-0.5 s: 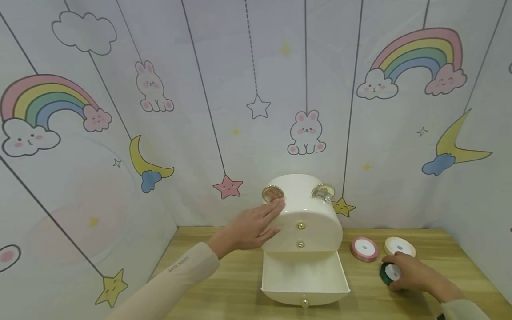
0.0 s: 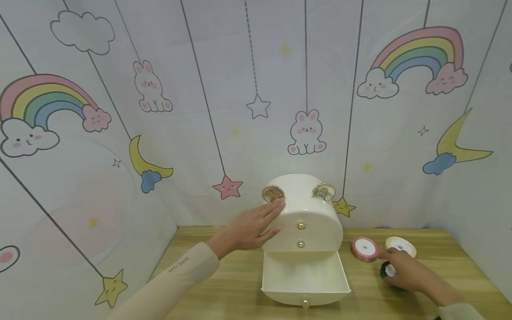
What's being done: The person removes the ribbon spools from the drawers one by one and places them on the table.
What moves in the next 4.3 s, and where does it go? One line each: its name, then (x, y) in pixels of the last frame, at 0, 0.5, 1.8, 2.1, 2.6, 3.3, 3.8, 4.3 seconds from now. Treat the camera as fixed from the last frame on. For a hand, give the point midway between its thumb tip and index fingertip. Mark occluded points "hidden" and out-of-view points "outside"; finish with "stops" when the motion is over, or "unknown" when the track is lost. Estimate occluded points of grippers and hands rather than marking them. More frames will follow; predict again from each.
right hand: (372, 267) (346, 258) (298, 314) (293, 313) (291, 310) (293, 305) (299, 292) (300, 282)

